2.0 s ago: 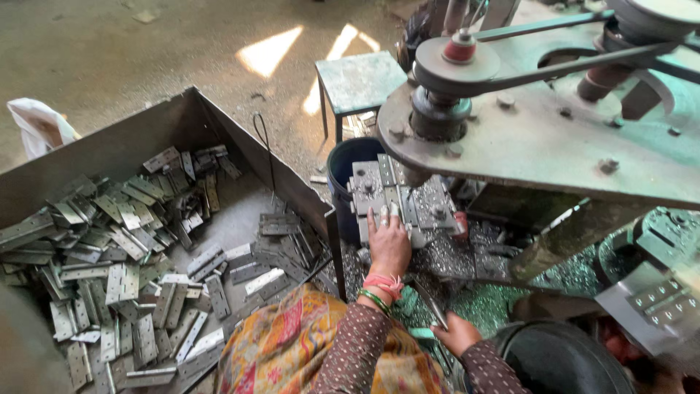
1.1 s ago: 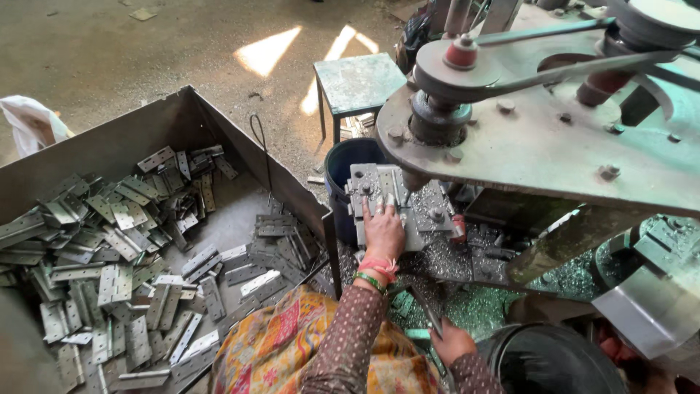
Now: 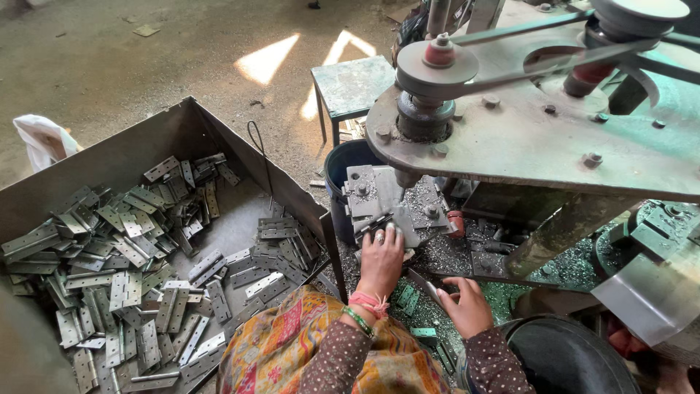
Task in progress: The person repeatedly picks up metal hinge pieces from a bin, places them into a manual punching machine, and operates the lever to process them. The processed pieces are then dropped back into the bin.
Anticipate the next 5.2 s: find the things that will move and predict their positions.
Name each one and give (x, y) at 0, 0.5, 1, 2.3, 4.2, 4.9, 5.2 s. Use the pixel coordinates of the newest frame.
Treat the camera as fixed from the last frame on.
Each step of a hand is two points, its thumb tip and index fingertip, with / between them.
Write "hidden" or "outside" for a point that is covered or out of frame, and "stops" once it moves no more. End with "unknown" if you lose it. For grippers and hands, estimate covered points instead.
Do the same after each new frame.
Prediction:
steel hinge with holes: (380, 222) (392, 230) (394, 215) (387, 198) (390, 189) stops
metal machine lever: (432, 290) (428, 288) (429, 297) (429, 314) (441, 286) (433, 296) (434, 294)
left hand: (393, 245)/(393, 224) (397, 251)/(377, 230) (397, 233)/(388, 220) (391, 232)/(386, 223) (149, 347)/(132, 345) (376, 251)/(365, 236) (398, 256)/(394, 239)
right hand: (441, 291)/(448, 281) (439, 293)/(445, 285) (430, 312)/(441, 303) (425, 331)/(439, 327) (429, 297)/(444, 299) (426, 309)/(444, 308) (427, 310)/(448, 307)

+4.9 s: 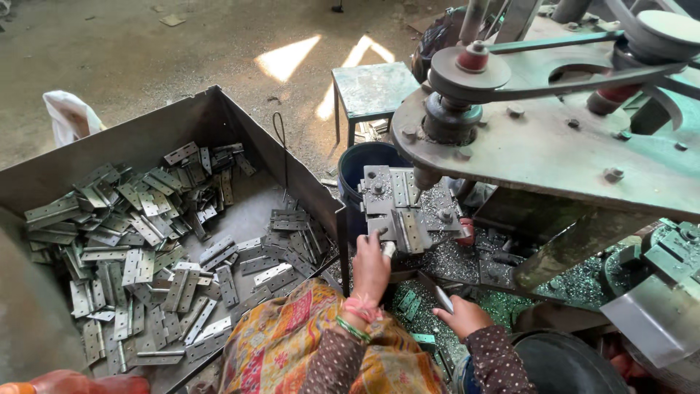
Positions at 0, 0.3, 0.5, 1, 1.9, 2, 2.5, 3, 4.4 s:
steel hinge with holes: (406, 187) (406, 187) (405, 183) (402, 177) (402, 175) (400, 167) hidden hidden hidden
steel hinge with holes: (408, 230) (413, 228) (411, 216) (409, 208) (409, 207) (409, 201) (403, 194) (401, 191) (398, 225)
metal machine lever: (441, 295) (442, 294) (442, 293) (442, 306) (439, 314) (440, 306) (439, 310) (436, 317) (439, 289)
left hand: (389, 246)/(379, 230) (409, 253)/(407, 236) (413, 238)/(408, 221) (410, 234)/(405, 218) (412, 230)/(405, 217) (413, 231)/(405, 221) (405, 224)/(403, 219) (405, 219)/(403, 213) (408, 246)/(383, 225)
right hand: (434, 308)/(451, 309) (434, 309)/(455, 307) (436, 309)/(456, 308) (437, 319)/(454, 319) (435, 326)/(447, 326) (432, 324)/(444, 322) (432, 325)/(444, 321) (434, 328)/(446, 327) (443, 293)/(455, 284)

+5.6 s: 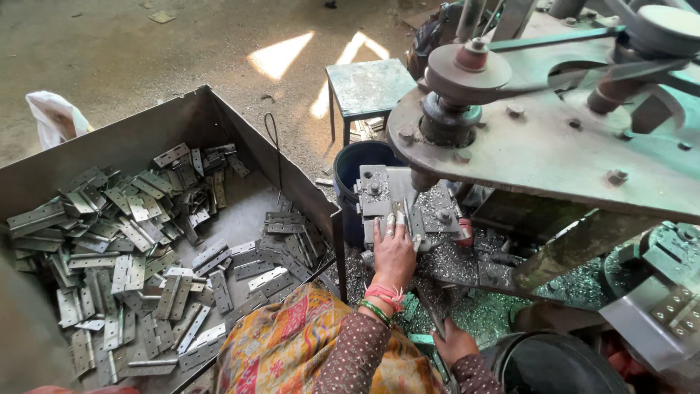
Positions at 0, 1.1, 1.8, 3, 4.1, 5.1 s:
steel hinge with holes: (404, 216) (402, 200) (405, 188) stops
steel hinge with holes: (151, 366) (151, 366) (151, 366) (199, 313) (406, 234) (412, 231)
metal machine lever: (436, 317) (437, 319) (439, 309) (445, 286) (447, 301) (449, 298)
left hand: (408, 237)/(402, 217) (405, 227)/(401, 217) (405, 238)/(401, 227) (203, 321)/(209, 309) (407, 252)/(411, 225) (411, 257)/(398, 235)
right hand: (432, 328)/(445, 323) (433, 331)/(445, 327) (433, 326)/(443, 322) (450, 294)/(461, 284) (440, 311)/(452, 297) (442, 309)/(454, 299)

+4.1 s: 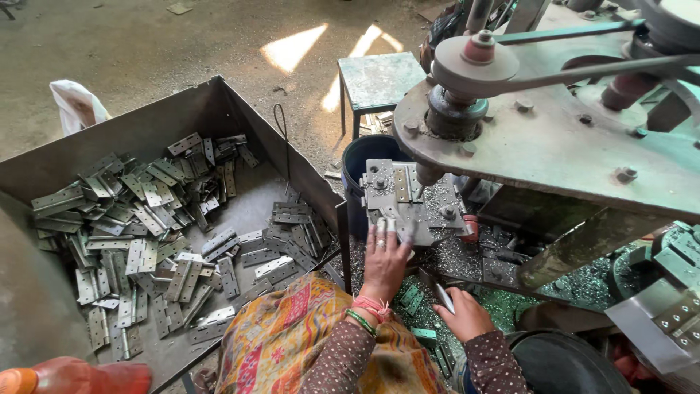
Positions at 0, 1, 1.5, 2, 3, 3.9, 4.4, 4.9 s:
steel hinge with holes: (408, 184) (408, 184) (406, 176) (403, 167) hidden hidden hidden hidden
steel hinge with holes: (400, 227) (407, 224) (411, 212) (408, 200) (405, 189) (421, 237) (396, 216) (412, 219)
left hand: (403, 245)/(408, 218) (407, 250)/(396, 228) (411, 235)/(405, 216) (411, 228)/(407, 210) (409, 218)/(406, 207) (415, 257)/(414, 243) (408, 234)/(408, 216) (416, 243)/(406, 224)
right hand: (435, 305)/(449, 292) (438, 303)/(451, 294) (438, 310)/(452, 297) (438, 313)/(458, 306) (439, 317)/(458, 313) (450, 285)/(464, 274) (450, 289)/(459, 280) (448, 293)/(457, 283)

